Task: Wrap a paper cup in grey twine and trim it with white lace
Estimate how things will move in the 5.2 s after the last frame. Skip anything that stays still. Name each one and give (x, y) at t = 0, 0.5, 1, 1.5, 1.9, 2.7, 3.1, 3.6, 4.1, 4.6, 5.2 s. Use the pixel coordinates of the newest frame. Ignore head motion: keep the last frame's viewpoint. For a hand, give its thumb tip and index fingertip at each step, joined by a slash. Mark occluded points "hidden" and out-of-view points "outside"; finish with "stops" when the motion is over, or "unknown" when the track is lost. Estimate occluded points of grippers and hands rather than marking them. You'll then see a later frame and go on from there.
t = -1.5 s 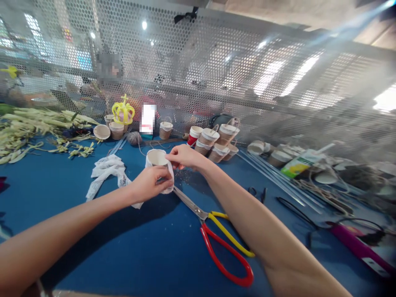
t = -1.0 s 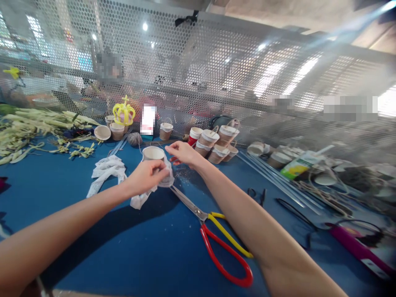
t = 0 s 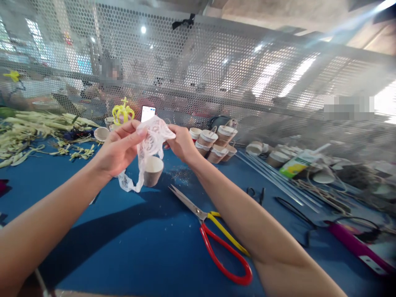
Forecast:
red and yellow handled scissors: (202, 216) (202, 216) (202, 216) (202, 216) (202, 216) (202, 216) (202, 216) (209, 219) (232, 226) (224, 222) (222, 223)
short white lace strip: (155, 137) (169, 195) (187, 209) (186, 208) (187, 210) (181, 209) (179, 204) (177, 204) (172, 198) (169, 195) (169, 195)
left hand: (148, 132)/(142, 135) (176, 162)/(175, 168) (192, 187)/(188, 195) (196, 196)/(184, 207) (196, 203)/(183, 214) (192, 194)/(187, 197) (189, 181)/(184, 184) (188, 183)/(182, 187) (174, 166)/(172, 169) (172, 168)/(170, 173) (172, 174)/(169, 179)
right hand: (160, 137)/(156, 137) (172, 205)/(170, 196) (197, 187)/(190, 185) (199, 186)/(192, 180) (197, 189)/(192, 183) (191, 191)/(186, 183) (217, 219)/(210, 201) (222, 239)/(212, 209) (311, 246)/(220, 229) (286, 234)/(212, 223) (277, 233)/(210, 225)

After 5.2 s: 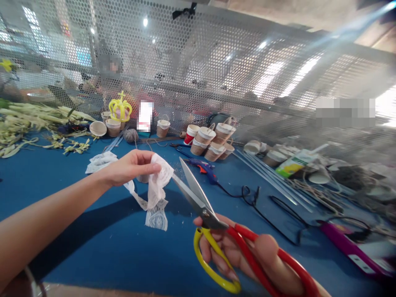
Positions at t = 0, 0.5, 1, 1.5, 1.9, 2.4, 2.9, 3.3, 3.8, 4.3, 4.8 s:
red and yellow handled scissors: (210, 219) (198, 214) (191, 208) (187, 211) (189, 213) (190, 214) (202, 205) (199, 203) (199, 214) stops
short white lace strip: (158, 190) (157, 195) (156, 195) (153, 196) (153, 198) (152, 199) (153, 200) (144, 191) (147, 208) (163, 205) (180, 183)
long bunched white lace ribbon: (101, 162) (101, 162) (101, 162) (101, 162) (101, 162) (101, 162) (101, 162) (101, 162) (101, 162) (101, 162) (120, 166)
left hand: (163, 168)/(160, 173) (164, 182)/(161, 185) (164, 185)/(158, 186) (169, 187)/(160, 190) (167, 193)/(154, 197) (167, 195)/(155, 197) (166, 199)/(156, 201) (160, 180)/(154, 182) (161, 198)/(162, 186) (172, 194)/(172, 185) (135, 143)/(133, 144)
right hand: (265, 230)/(199, 221) (243, 220)/(187, 220) (241, 211)/(186, 219) (234, 218)/(182, 218) (245, 223)/(184, 225) (224, 209)/(185, 228) (201, 209)/(192, 207) (205, 214)/(202, 202) (155, 193)/(159, 186) (174, 183)/(175, 191) (208, 170)/(206, 173)

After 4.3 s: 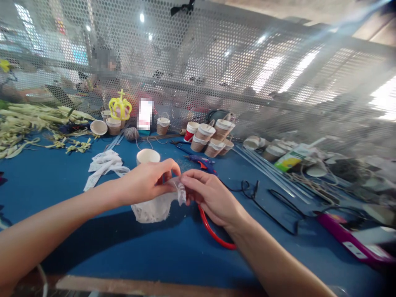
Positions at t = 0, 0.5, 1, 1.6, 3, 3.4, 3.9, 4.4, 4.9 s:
short white lace strip: (168, 198) (183, 178) (195, 178) (192, 182) (173, 191) (144, 186) (150, 190) (151, 188) (153, 193)
long bunched white lace ribbon: (106, 163) (126, 162) (110, 173) (120, 148) stops
left hand: (176, 188)/(176, 179) (140, 139)/(138, 141) (118, 170)/(113, 164) (113, 144)/(116, 142) (173, 181)/(175, 189) (144, 185)/(135, 186) (133, 185)/(133, 187) (130, 179)/(128, 182) (127, 184)/(125, 188)
right hand: (178, 177)/(179, 184) (210, 164)/(208, 167) (213, 163)/(210, 167) (205, 166)/(202, 170) (187, 163)/(187, 170) (179, 173)/(182, 177) (183, 184)/(185, 186) (186, 188)/(182, 191) (187, 192)/(183, 195)

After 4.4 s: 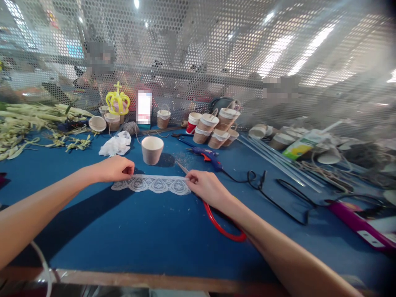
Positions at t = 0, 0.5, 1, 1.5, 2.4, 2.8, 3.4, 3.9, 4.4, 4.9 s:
left hand: (130, 176)/(128, 179) (127, 181)/(125, 185) (131, 174)/(129, 176) (128, 179)/(127, 182) (151, 215)/(158, 187) (154, 206)/(159, 181) (146, 198)/(154, 178) (143, 175)/(139, 177) (141, 179)/(137, 179) (138, 177)/(135, 179)
right hand: (189, 182)/(185, 186) (190, 186)/(186, 189) (189, 182)/(187, 184) (192, 188)/(191, 192) (156, 220)/(160, 188) (159, 210)/(163, 181) (167, 206)/(167, 183) (185, 184)/(186, 187) (185, 185)/(182, 186) (181, 184)/(179, 186)

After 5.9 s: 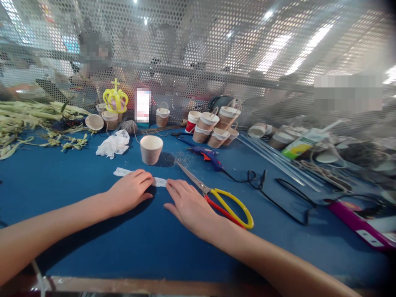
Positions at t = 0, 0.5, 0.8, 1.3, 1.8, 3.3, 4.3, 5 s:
left hand: (152, 193)/(154, 184) (157, 199)/(160, 181) (156, 198)/(159, 182) (156, 199)/(158, 183) (165, 196)/(163, 184) (127, 168)/(124, 171) (163, 215)/(166, 183) (175, 218)/(178, 185)
right hand: (166, 205)/(165, 186) (166, 203)/(164, 186) (173, 187)/(162, 169) (180, 191)/(170, 185) (185, 199)/(176, 194) (181, 194)/(171, 191) (181, 194)/(172, 189) (192, 188)/(180, 187)

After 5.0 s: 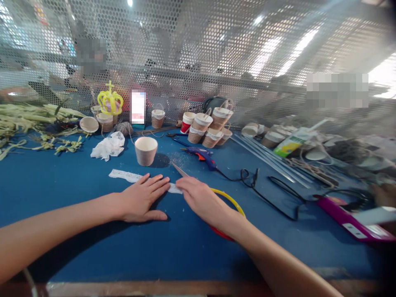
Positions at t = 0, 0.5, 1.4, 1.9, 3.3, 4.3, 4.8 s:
short white lace strip: (148, 181) (152, 182) (148, 179) (149, 160) (145, 161) stops
left hand: (168, 217)/(171, 185) (136, 166)/(135, 169) (121, 156)/(119, 157) (144, 133)/(144, 131) (137, 128)/(131, 137) (148, 156)/(142, 164) (145, 157)/(141, 163)
right hand: (185, 187)/(174, 187) (180, 185)/(177, 184) (173, 192)/(170, 192) (155, 184)/(157, 186) (147, 183)/(151, 188) (152, 165)/(147, 175) (142, 167)/(145, 174)

